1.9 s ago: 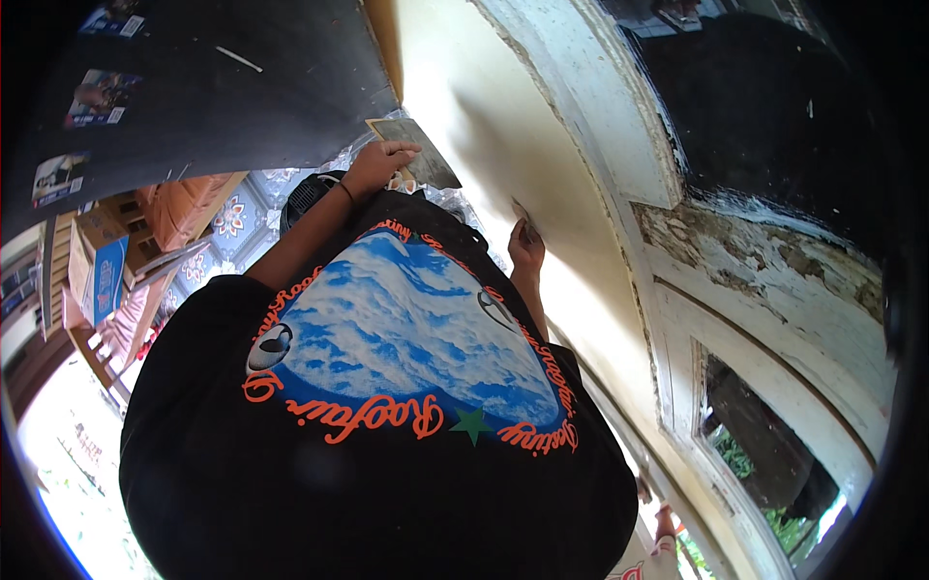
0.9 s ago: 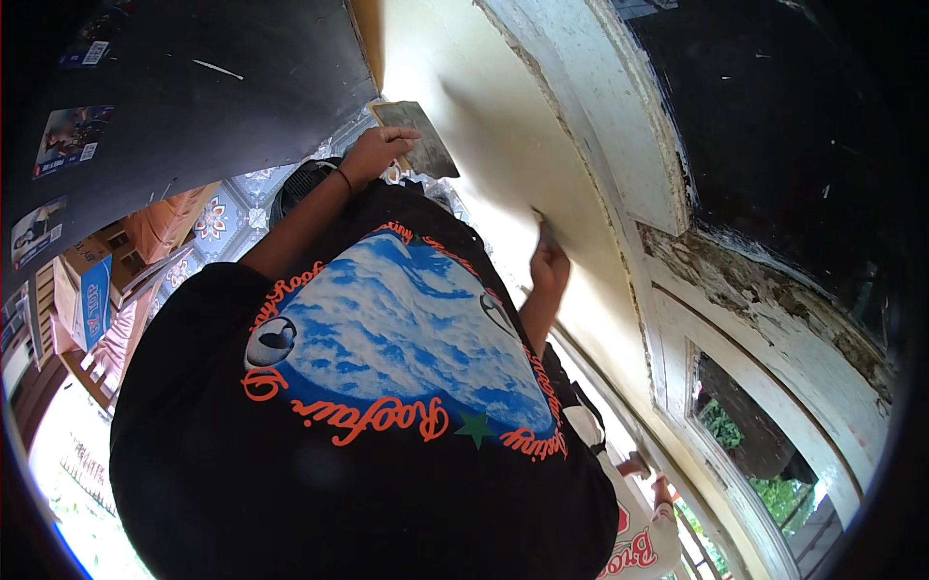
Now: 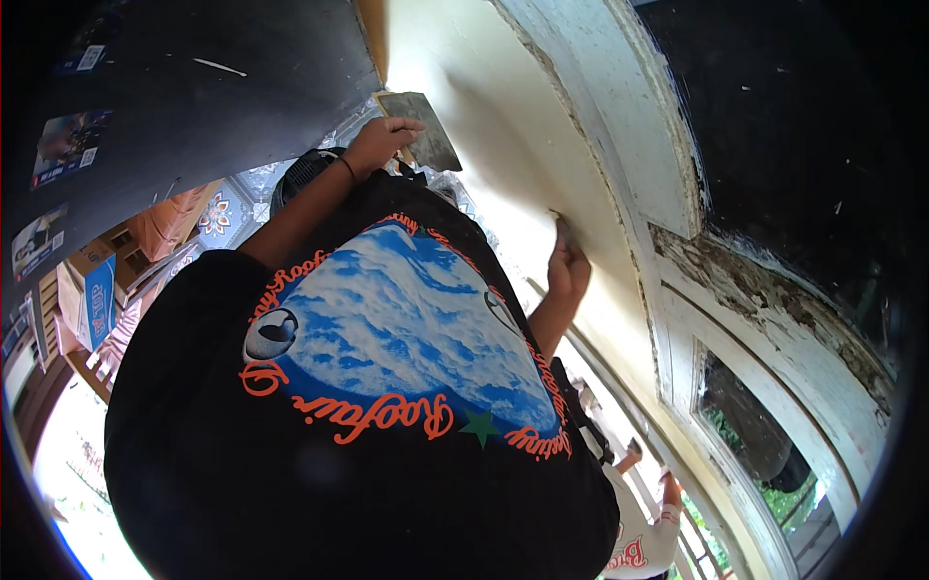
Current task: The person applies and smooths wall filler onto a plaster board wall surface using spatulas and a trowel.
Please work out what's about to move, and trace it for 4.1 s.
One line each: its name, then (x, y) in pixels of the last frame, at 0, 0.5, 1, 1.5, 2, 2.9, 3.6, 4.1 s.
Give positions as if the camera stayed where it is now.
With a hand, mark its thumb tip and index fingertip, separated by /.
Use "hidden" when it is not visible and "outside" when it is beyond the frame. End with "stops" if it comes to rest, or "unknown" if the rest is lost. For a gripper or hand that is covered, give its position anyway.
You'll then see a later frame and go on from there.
large rectangular filler scraper with tan edge: (424, 130) (409, 125) (418, 122) (411, 121) (395, 122) (386, 106) (380, 103) (370, 99)
small gray filler spatula: (563, 232) (531, 210) (551, 210) (569, 208) (552, 194) (506, 161) (494, 143) (527, 135)
left hand: (417, 136)/(424, 132) (405, 138)/(408, 109) (404, 122)/(380, 95) (404, 139)/(405, 134) (385, 140)/(389, 131) (377, 117)/(379, 113) (371, 117)/(376, 111) (362, 113)/(366, 106)
right hand: (580, 239)/(579, 221) (550, 209)/(551, 194) (568, 212)/(567, 195) (588, 217)/(583, 191) (569, 203)/(568, 178) (517, 160)/(523, 140) (507, 136)/(510, 121) (540, 130)/(533, 115)

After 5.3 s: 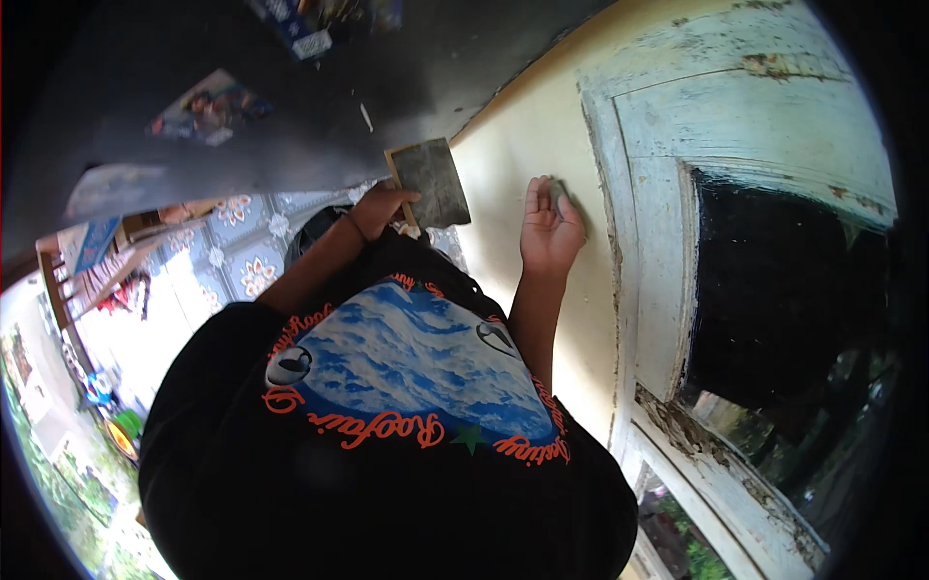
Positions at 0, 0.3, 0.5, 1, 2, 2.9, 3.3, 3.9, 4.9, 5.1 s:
large rectangular filler scraper with tan edge: (430, 184) (432, 178) (420, 176) (423, 180) (462, 211) (474, 295) (531, 336) (588, 405) (564, 351) (536, 326)
small gray filler spatula: (556, 197) (503, 183) (517, 143) (505, 111) hidden (439, 266) (447, 286) (478, 299) (474, 291) (484, 301)
left hand: (420, 196)/(424, 188) (417, 187)/(426, 176) (402, 191)/(412, 180) (404, 183)/(412, 177) (455, 188)/(466, 194) (435, 272)/(436, 256) (442, 291)/(440, 245) (476, 307)/(476, 260) (469, 296)/(472, 286) (481, 300)/(486, 291)
right hand: (566, 199)/(564, 186) (513, 180)/(514, 174) (533, 149)/(530, 138) (521, 112)/(518, 108) (453, 226)/(440, 217) (487, 302)/(473, 296) (533, 341)/(537, 330) (597, 418)/(602, 401) (571, 360)/(580, 345) (543, 331)/(549, 316)

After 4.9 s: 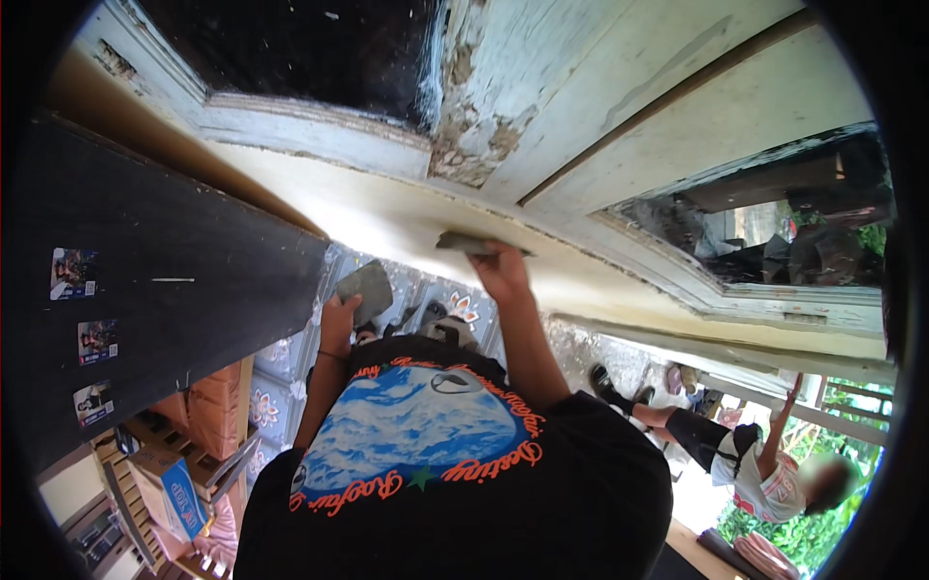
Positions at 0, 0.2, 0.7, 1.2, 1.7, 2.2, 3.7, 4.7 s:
large rectangular filler scraper with tan edge: (480, 245) (463, 256) (461, 241) (475, 237) (455, 251) (449, 232) (422, 215) (393, 213)
small gray filler spatula: (364, 291) (365, 290) (352, 286) (342, 291) (344, 278) (338, 281) (317, 291) (321, 292)
left hand: (362, 298)/(363, 290) (356, 292)/(363, 282) (343, 292)/(351, 280) (334, 298)/(341, 285) (337, 284)/(344, 272) (332, 287)/(339, 276) (309, 296)/(317, 285) (313, 299)/(322, 286)
right hand: (491, 243)/(489, 225) (470, 252)/(465, 239) (472, 234)/(467, 218) (494, 231)/(481, 210) (460, 240)/(458, 226) (462, 226)/(454, 207) (439, 207)/(428, 191) (408, 197)/(395, 196)

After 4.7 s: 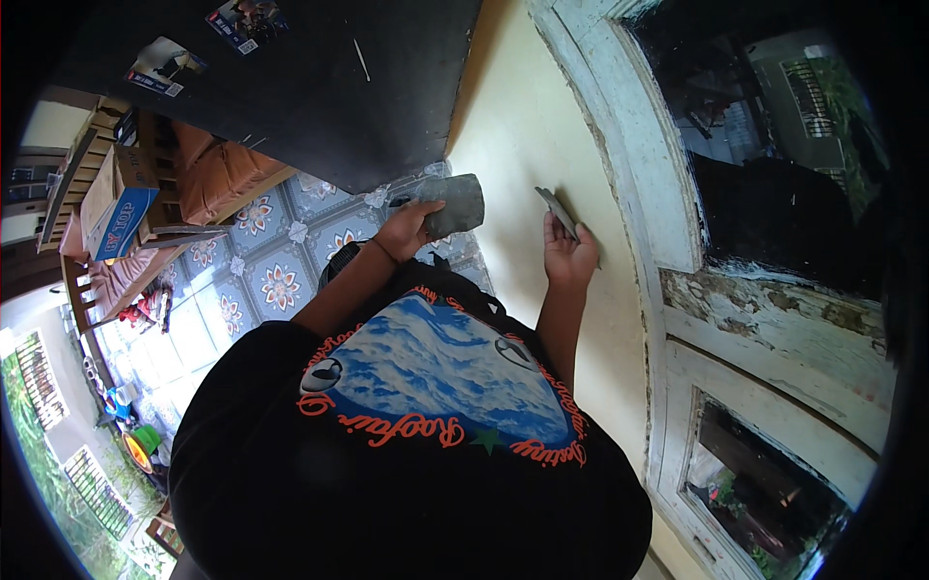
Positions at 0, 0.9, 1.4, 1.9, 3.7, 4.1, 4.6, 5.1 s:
large rectangular filler scraper with tan edge: (563, 219) (542, 222) (551, 217) (563, 199) (541, 120) (522, 47) (516, 180) (512, 245)
small gray filler spatula: (450, 204) (482, 179) (494, 167) (488, 150) (447, 107) (452, 127) (496, 135) (507, 199)
left hand: (441, 203)/(454, 200) (475, 176)/(485, 172) (488, 161)/(499, 161) (483, 145)/(494, 144) (441, 122)/(448, 105) (439, 117)/(452, 123) (486, 127)/(513, 146) (509, 236)/(512, 230)
right hand: (586, 224)/(576, 211) (558, 221)/(554, 211) (570, 222)/(571, 209) (586, 206)/(582, 191) (558, 129)/(557, 117) (540, 60)/(533, 46) (539, 185)/(535, 184) (577, 234)/(547, 228)

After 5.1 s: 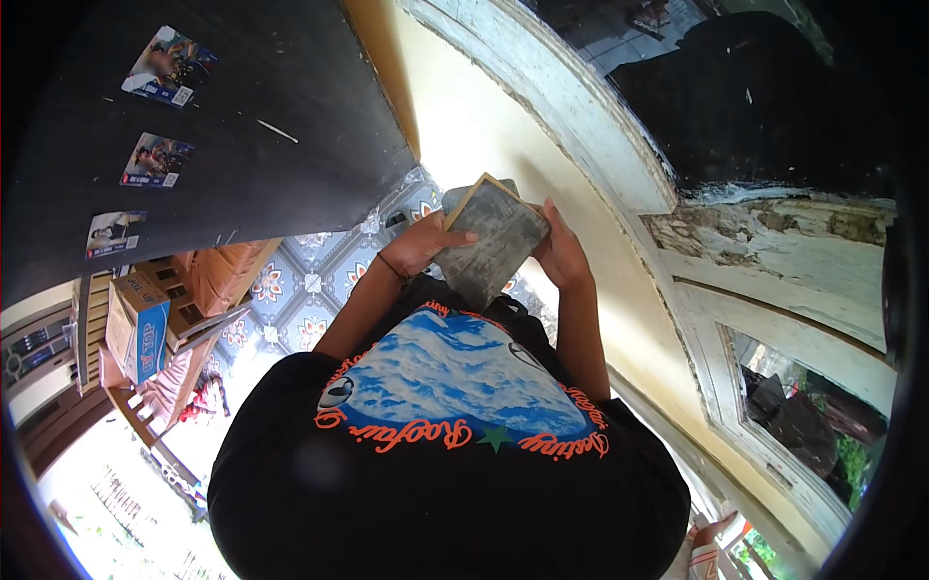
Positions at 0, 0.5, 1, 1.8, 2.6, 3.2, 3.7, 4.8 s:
large rectangular filler scraper with tan edge: (491, 239) (506, 243) (513, 243) (464, 210) (490, 215) (469, 210) (450, 202) (426, 167)
small gray filler spatula: (467, 197) (490, 197) (499, 197) (524, 245) (573, 262) (564, 257) (553, 248) (531, 212)
left hand: (481, 235)/(486, 224) (497, 245)/(497, 232) (497, 243)/(496, 229) (452, 215)/(458, 209) (474, 225)/(489, 213) (456, 216)/(469, 206) (442, 206)/(454, 201) (414, 172)/(431, 164)
right hand: (550, 201)/(520, 207) (558, 203)/(533, 206) (564, 208)/(544, 208) (559, 244)/(539, 237) (589, 267)/(594, 252) (575, 255)/(578, 241) (565, 247)/(566, 233) (542, 210)/(542, 195)

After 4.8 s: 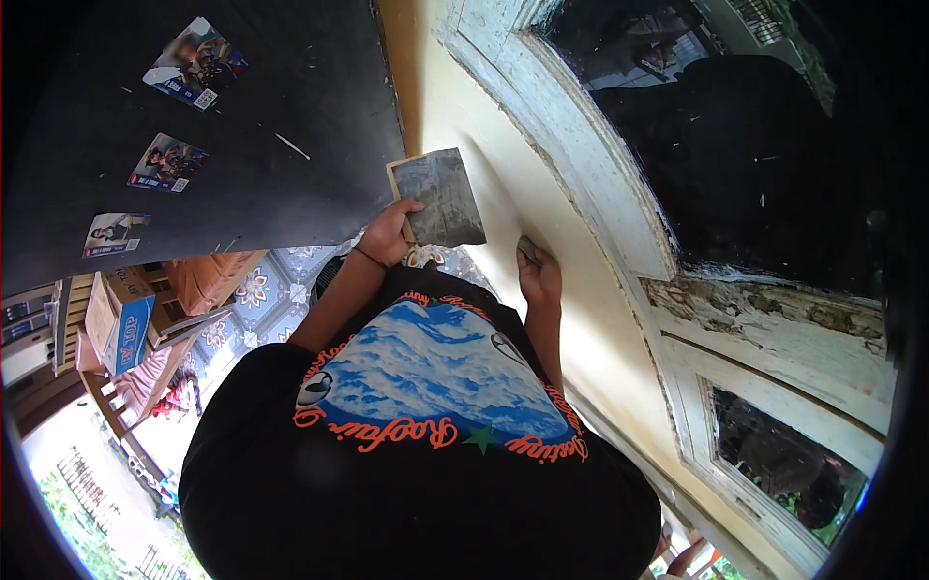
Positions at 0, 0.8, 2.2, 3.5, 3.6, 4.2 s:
large rectangular filler scraper with tan edge: (437, 199) (410, 186) (395, 187) (404, 197) (405, 190) (450, 198)
small gray filler spatula: (528, 251) (496, 195) (472, 123) (472, 171) (481, 165) (534, 222)
left hand: (425, 203)/(441, 197) (394, 189)/(411, 181) (380, 184)/(399, 172) (389, 197)/(404, 191) (391, 192)/(406, 188) (434, 197)/(449, 197)
right hand: (539, 250)/(541, 235) (510, 190)/(506, 184) (484, 114)/(474, 108) (489, 167)/(485, 161) (490, 165)/(486, 157) (546, 222)/(545, 206)

